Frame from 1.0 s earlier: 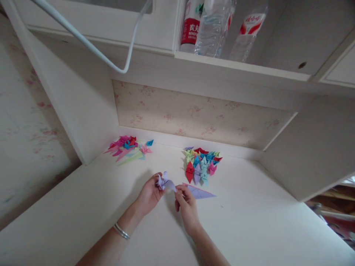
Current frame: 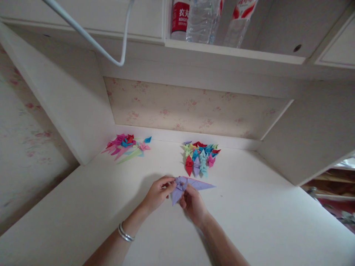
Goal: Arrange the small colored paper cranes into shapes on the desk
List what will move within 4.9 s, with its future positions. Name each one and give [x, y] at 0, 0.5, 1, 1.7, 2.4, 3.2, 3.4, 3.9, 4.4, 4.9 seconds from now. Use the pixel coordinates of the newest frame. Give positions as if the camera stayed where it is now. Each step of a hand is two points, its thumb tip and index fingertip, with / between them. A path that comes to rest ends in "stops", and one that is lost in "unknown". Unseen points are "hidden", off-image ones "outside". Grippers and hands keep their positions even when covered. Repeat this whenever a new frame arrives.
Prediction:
lavender paper crane: [179, 188] [177, 186] [178, 186] [187, 181] [216, 170] [211, 171] stops
left hand: [176, 184]/[178, 182] [175, 180]/[175, 183] [170, 178]/[172, 175] [186, 175]/[187, 176] [217, 163]/[214, 166] [212, 167]/[211, 172] [189, 180]/[185, 188] [154, 182]/[144, 192] [154, 183]/[146, 194] [155, 183]/[148, 195]
right hand: [183, 182]/[181, 190] [180, 183]/[175, 184] [181, 183]/[177, 185] [193, 178]/[188, 178] unknown

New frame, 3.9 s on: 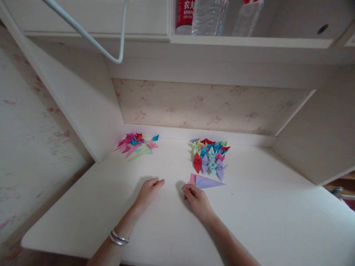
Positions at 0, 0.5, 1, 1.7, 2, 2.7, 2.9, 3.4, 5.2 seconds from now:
light pink paper crane: [152, 145] [152, 145] [153, 144] [169, 169] [169, 178] stops
left hand: [164, 179]/[154, 188] [163, 180]/[156, 190] [164, 180]/[158, 191] [164, 178]/[166, 183] [169, 186]/[171, 186] [169, 184]/[172, 187] [169, 184]/[172, 185] [169, 183]/[172, 183] [168, 182]/[169, 187]
right hand: [184, 188]/[183, 194] [150, 152]/[149, 148] [148, 151]/[147, 145] [172, 169]/[169, 169] [173, 180]/[170, 179] [170, 181]/[171, 178] [171, 181]/[170, 178] [170, 183]/[169, 179] [171, 179]/[169, 180]

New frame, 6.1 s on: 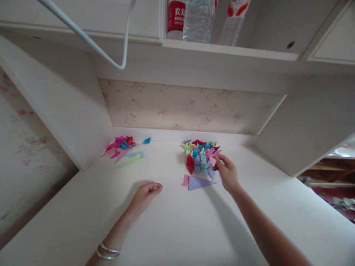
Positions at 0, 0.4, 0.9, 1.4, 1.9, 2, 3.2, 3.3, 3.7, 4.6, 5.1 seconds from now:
light pink paper crane: [212, 160] [225, 159] [218, 159] stops
light green folded paper triangle: [130, 161] [130, 161] [130, 161] [130, 161] [130, 161] [130, 161] [136, 160] [137, 159] [150, 161] [185, 186] [191, 182]
left hand: [162, 187]/[163, 188] [161, 185]/[162, 188] [162, 184]/[163, 188] [162, 184]/[163, 187] [164, 187]/[164, 189] [164, 188]/[165, 189] [131, 164]/[134, 162] [131, 164]/[136, 160] [149, 162]/[148, 154] [180, 183]/[182, 181] [181, 187]/[182, 188]
right hand: [216, 158]/[213, 157] [227, 159]/[226, 158] [221, 159]/[220, 159] [236, 161]/[235, 160] [233, 171]/[231, 171] [231, 172]/[230, 171] [226, 172]/[224, 171] [226, 172]/[224, 171] [225, 173]/[223, 172] [191, 198]/[184, 193] [200, 181]/[196, 183]

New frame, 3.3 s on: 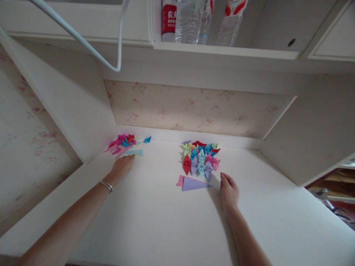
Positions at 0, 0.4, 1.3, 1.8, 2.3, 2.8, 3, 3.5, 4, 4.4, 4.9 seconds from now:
light green folded paper triangle: [135, 157] [146, 159] [174, 184] [181, 181] [179, 180] [179, 180] [180, 180] [194, 177] [194, 182] stops
left hand: [129, 161]/[134, 157] [144, 160]/[144, 152] [171, 182]/[174, 180] [172, 186]/[174, 188] [170, 183]/[171, 189] [171, 184]/[172, 187] [171, 184]/[172, 186] [170, 183]/[172, 185] [171, 185]/[172, 186] [171, 186]/[173, 186] [153, 164]/[154, 163]
right hand: [221, 175]/[220, 174] [220, 176]/[219, 174] [180, 197]/[174, 192] [191, 182]/[188, 183] [192, 182]/[190, 189] [196, 180]/[193, 186] [197, 180]/[194, 186] [210, 176]/[210, 181] [209, 180]/[210, 182] [209, 183]/[212, 180] [198, 183]/[200, 188]

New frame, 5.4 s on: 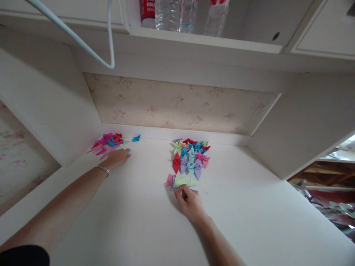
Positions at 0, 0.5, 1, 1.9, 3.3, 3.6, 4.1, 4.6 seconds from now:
light blue folded paper triangle: [129, 152] [135, 150] [160, 178] [173, 190] [189, 183] [185, 182] [188, 182] [188, 182]
left hand: [129, 155]/[129, 152] [135, 150]/[134, 149] [155, 174]/[154, 168] [166, 187]/[166, 189] [167, 178]/[161, 186] [145, 184]/[135, 191] [146, 186]/[138, 196] [146, 192]/[148, 197]
right hand: [177, 192]/[177, 195] [177, 192]/[177, 195] [173, 190]/[172, 194] [183, 187]/[187, 197] [209, 179]/[206, 185] [196, 183]/[195, 189] [131, 148]/[131, 150] [131, 139]/[133, 140]

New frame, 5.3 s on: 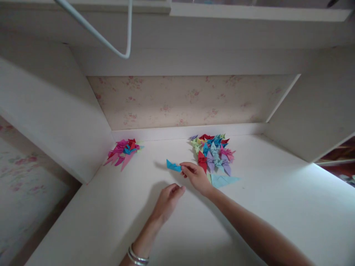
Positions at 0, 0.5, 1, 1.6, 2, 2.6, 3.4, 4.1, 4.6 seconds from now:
bright blue paper crane: [174, 166] [192, 191] stops
left hand: [184, 186]/[181, 197] [190, 196]/[186, 206] [186, 194]/[184, 199] [184, 190]/[183, 193] [184, 191]/[183, 194] [185, 191]/[185, 197] [187, 191]/[185, 199] [183, 189]/[183, 188] [182, 187]/[181, 190]
right hand: [183, 167]/[180, 166] [203, 190]/[200, 191] [202, 190]/[198, 187] [199, 193]/[201, 200] [200, 191]/[201, 199] [201, 192]/[200, 198] [203, 186]/[202, 195] stops

